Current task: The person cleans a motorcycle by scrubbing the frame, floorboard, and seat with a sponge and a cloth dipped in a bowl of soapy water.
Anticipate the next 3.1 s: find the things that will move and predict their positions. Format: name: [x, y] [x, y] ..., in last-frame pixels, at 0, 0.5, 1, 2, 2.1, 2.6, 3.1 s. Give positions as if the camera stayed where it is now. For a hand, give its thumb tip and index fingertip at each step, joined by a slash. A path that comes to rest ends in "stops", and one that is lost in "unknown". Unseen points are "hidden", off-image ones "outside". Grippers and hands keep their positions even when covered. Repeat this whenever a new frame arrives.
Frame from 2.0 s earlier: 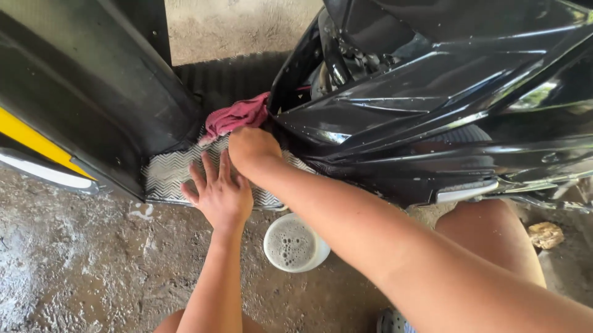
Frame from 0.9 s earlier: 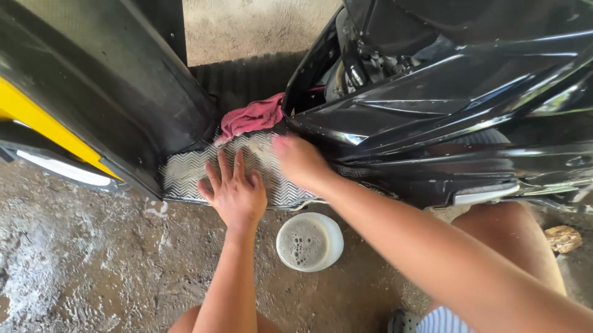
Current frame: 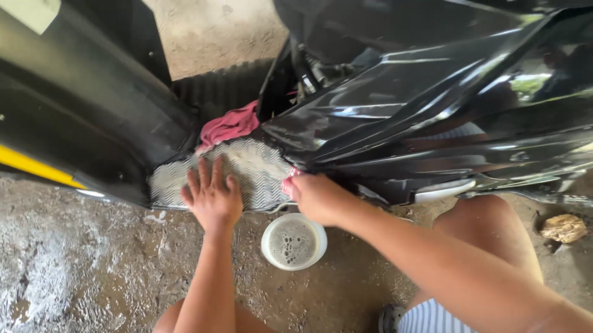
pink cloth: [230, 126] [230, 126] [230, 126] [219, 130] [222, 130] [203, 72] hidden
pink scrub brush: [292, 182] [265, 172] [256, 176] [286, 164] stops
left hand: [229, 175]/[216, 155] [232, 181]/[216, 160] [236, 186]/[214, 172] [246, 186]/[226, 172] [240, 182]/[224, 170] [224, 100]/[172, 76] unknown
right hand: [290, 189]/[296, 195] [274, 184]/[276, 183] [272, 177]/[274, 168] [228, 130]/[222, 121] [236, 123]/[235, 119] [201, 5]/[222, 22] unknown

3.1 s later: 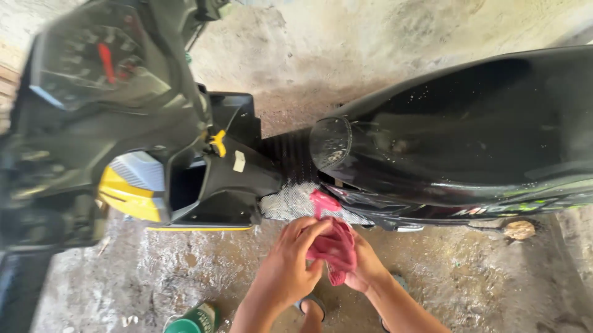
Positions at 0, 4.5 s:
pink cloth: [335, 247] [168, 144]
left hand: [319, 262]/[326, 223] [213, 255]/[199, 221]
right hand: [340, 222]/[320, 216] [157, 175]/[145, 149]

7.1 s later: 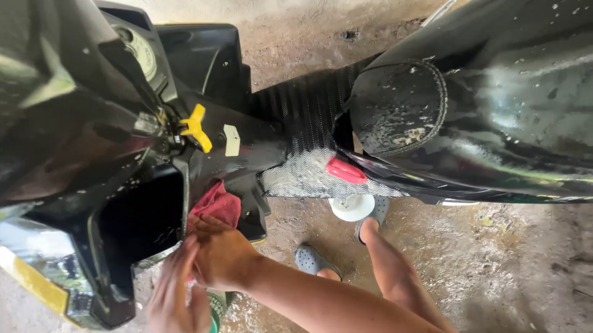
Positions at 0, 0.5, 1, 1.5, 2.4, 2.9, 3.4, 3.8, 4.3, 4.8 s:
pink cloth: [216, 209] [241, 205] [263, 181] [235, 198] [256, 152] [253, 145] [270, 138] [295, 129] [219, 112] [218, 102]
left hand: [192, 277]/[184, 245] [235, 229]/[227, 197] [242, 245]/[245, 211] [247, 249]/[244, 209] [258, 250]/[245, 206] [266, 253]/[261, 212] [251, 251]/[275, 209] [253, 241]/[264, 217] [254, 247]/[262, 223] [257, 248]/[264, 226]
right hand: [188, 267]/[191, 244] [231, 212]/[237, 202] [256, 186]/[254, 191] [237, 194]/[225, 201] [237, 163]/[239, 151] [229, 173]/[226, 154] [246, 171]/[258, 163] [276, 123]/[272, 123] [226, 131]/[218, 153] [218, 126]/[216, 137]

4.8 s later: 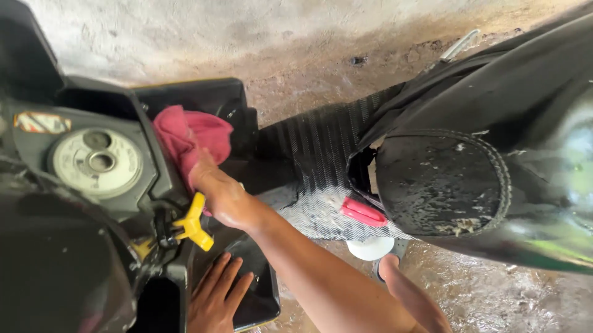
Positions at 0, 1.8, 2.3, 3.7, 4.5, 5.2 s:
pink cloth: [191, 142] [234, 154] [274, 176] outside outside outside
right hand: [191, 166]/[190, 178] [229, 150]/[229, 164] [272, 186]/[271, 185] outside outside outside

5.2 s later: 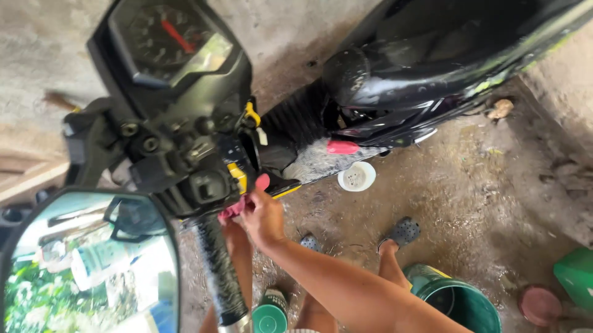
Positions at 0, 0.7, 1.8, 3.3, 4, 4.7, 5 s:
pink cloth: [243, 201] [305, 213] [399, 218] [385, 64] [399, 51] [364, 29] [421, 44]
left hand: [221, 218]/[235, 212] [295, 214]/[302, 207] [377, 215]/[388, 199] [384, 119]/[376, 109] [364, 90]/[322, 82] [374, 94]/[323, 83] [385, 107]/[386, 51]
right hand: [241, 201]/[245, 202] [326, 227]/[327, 218] [465, 184]/[459, 188] [374, 90]/[381, 79] [388, 78]/[381, 42] [357, 43]/[355, 30] [408, 69]/[410, 41]

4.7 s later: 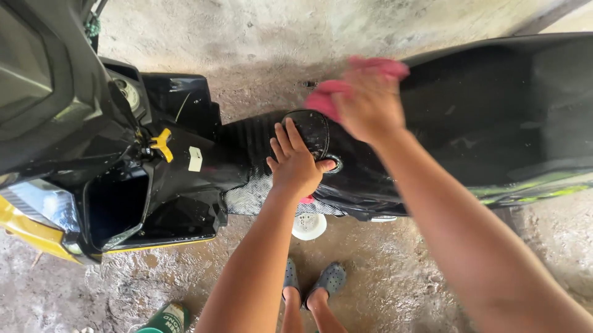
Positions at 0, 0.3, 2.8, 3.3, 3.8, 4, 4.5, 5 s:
pink cloth: [357, 85] [410, 138] hidden hidden hidden [258, 212] [243, 210] [250, 204]
pink scrub brush: [308, 199] [308, 199] [303, 212] [289, 193] [288, 195] [287, 196] [284, 188] [296, 201]
left hand: [334, 163]/[284, 120] [338, 185]/[365, 128] unknown
right hand: [340, 97]/[348, 79] [381, 158]/[400, 127] [295, 201]/[291, 206] [281, 181]/[280, 184] [279, 178]/[279, 179] [276, 186]/[277, 183] [276, 183]/[274, 184] [282, 191]/[287, 192]

